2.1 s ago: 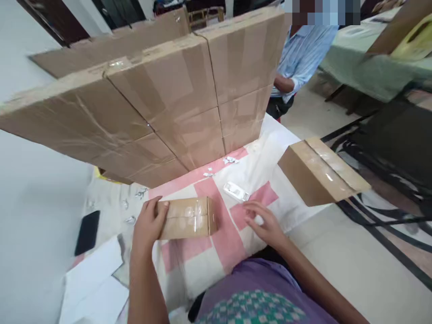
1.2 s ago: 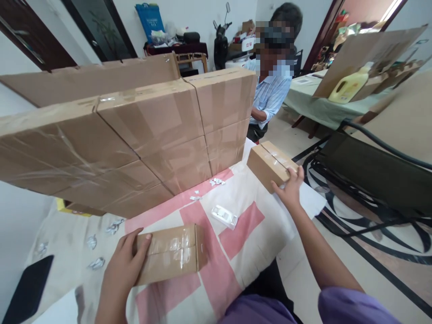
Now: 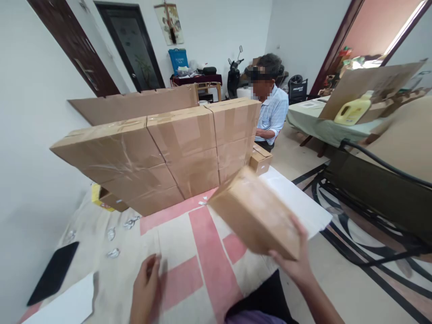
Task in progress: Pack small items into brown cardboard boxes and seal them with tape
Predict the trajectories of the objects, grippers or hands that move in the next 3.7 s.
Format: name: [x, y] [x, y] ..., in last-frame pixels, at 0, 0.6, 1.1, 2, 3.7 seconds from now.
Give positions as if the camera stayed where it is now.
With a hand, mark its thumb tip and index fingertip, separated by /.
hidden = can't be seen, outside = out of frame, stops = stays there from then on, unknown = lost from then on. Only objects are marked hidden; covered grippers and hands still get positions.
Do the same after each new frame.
taped brown cardboard box: [255, 214] [265, 191] [273, 172] stops
narrow brown cardboard box: [113, 200] [113, 200] [113, 200] [113, 200] [193, 238]
small yellow carton: [96, 194] [96, 194] [96, 194] [94, 189] [192, 294]
left hand: [158, 260]/[156, 255] [169, 256]/[169, 256] [163, 253]/[167, 255] [100, 189]/[99, 190] [194, 301]/[182, 287]

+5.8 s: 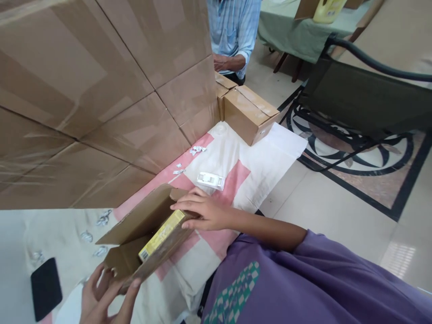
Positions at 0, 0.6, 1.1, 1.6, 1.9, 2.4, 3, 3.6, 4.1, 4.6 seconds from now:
narrow brown cardboard box: [147, 238] [154, 234] [158, 232] [150, 223] [150, 223] [150, 223] [150, 223] [150, 223] [148, 224] [154, 218]
small yellow carton: [162, 235] [152, 218] [152, 218] [152, 218] [152, 218] [152, 218] [152, 218] [152, 218] hidden hidden
small white tape dispenser: [211, 181] [211, 181] [211, 181] [210, 180] [212, 181] [215, 181] [215, 181] [205, 187] [208, 181] [208, 181]
strip of clear tape: hidden hidden hidden hidden hidden hidden [226, 181] [190, 200] [145, 224] [150, 220]
right hand: [180, 231]/[169, 211] [186, 213]/[167, 188] [185, 204]/[177, 206] [211, 169]/[216, 180] [214, 175]/[216, 181] [223, 182]/[233, 185] [229, 184]/[233, 186] [197, 212]/[186, 187] [169, 211]/[149, 191] [171, 209]/[155, 201]

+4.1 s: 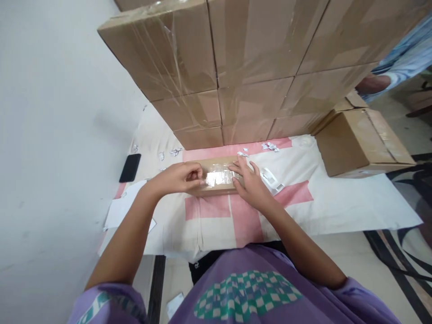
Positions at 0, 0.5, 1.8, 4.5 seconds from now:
narrow brown cardboard box: [215, 177] [216, 176] [215, 177] [373, 172]
left hand: [203, 183]/[199, 182] [201, 166]/[201, 160] [188, 180]/[181, 173] [194, 185]/[198, 186]
right hand: [235, 179]/[235, 155] [238, 180]/[232, 165] [247, 182]/[249, 184] [326, 200]/[337, 212]

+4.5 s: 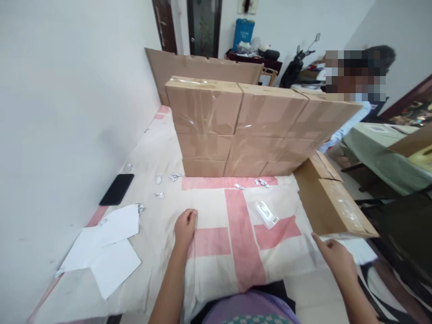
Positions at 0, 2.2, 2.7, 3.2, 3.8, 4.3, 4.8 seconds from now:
brown cardboard box with flaps: hidden [162, 130] [118, 125] [203, 224] [254, 277] [231, 241] [232, 234]
pastel pack of wet wipes: hidden [158, 187] [161, 186] [167, 189] [211, 222] [216, 237] [234, 238]
left hand: [194, 213]/[197, 215] [139, 180]/[159, 172] [141, 180]/[161, 171] [157, 175]/[171, 172] [177, 244]/[164, 188] [190, 247]/[193, 218] [180, 260]/[188, 233]
right hand: [311, 232]/[320, 245] [127, 153]/[137, 137] [134, 120]/[131, 108] [240, 233]/[218, 233] [209, 243]/[214, 163] [229, 248]/[208, 228] [265, 224]/[254, 222]

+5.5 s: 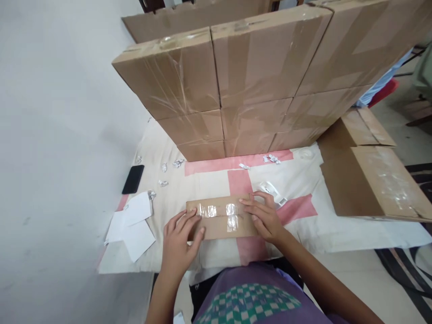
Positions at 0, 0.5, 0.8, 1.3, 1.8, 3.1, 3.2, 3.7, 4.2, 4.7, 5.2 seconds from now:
brown cardboard box with flaps: [219, 218] [220, 205] [216, 198] [216, 198] [216, 198] [216, 198] [216, 198] [216, 198] [216, 198] [221, 196] [223, 196]
strip of clear tape: hidden hidden hidden hidden [290, 212] [285, 213] [290, 219] [286, 231] [260, 234] [220, 192] [223, 190]
left hand: [202, 230]/[203, 217] [210, 219]/[208, 202] [219, 214]/[220, 208] [281, 210]/[272, 188] [282, 211]/[269, 188] [282, 211]/[271, 187] [282, 212]/[271, 189] [291, 232]/[290, 235] [254, 250]/[258, 250] [203, 205]/[206, 211] [213, 194]/[213, 192]
right hand: [252, 218]/[242, 213] [286, 193]/[278, 196] [283, 194]/[277, 199] [288, 197]/[288, 204] [293, 210]/[301, 223] [290, 216]/[295, 224] [297, 222]/[300, 230] [290, 237]/[296, 244] [264, 234]/[267, 234] [235, 210]/[233, 190] [236, 209]/[235, 192]

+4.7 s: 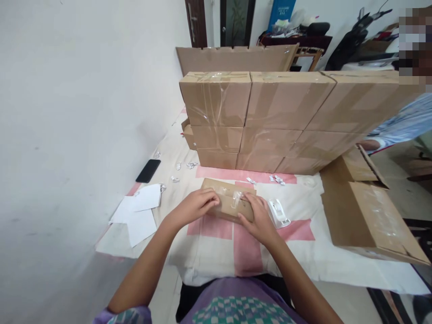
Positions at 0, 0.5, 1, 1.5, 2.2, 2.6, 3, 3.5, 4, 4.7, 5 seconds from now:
crumpled white paper scraps: [277, 180] [277, 180] [277, 180] [277, 180] [277, 180] [277, 180] [277, 180] [277, 180] [279, 180] [273, 209] [271, 213]
left hand: [217, 200]/[217, 207] [224, 195]/[223, 193] [220, 193]/[220, 195] [229, 197]/[230, 195] [231, 197]/[230, 186] [230, 208]/[231, 185] [228, 209]/[231, 185] [229, 194]/[229, 185] [229, 193]/[229, 184] [270, 211]/[271, 208] [262, 216]/[262, 218]
right hand: [241, 213]/[242, 195] [241, 214]/[243, 198] [240, 213]/[240, 202] [240, 214]/[240, 204] [238, 214]/[240, 206] [239, 213]/[240, 206] [238, 214]/[239, 205] [265, 197]/[259, 199] [279, 177]/[279, 179] [278, 216]/[275, 211] [276, 222]/[271, 220]

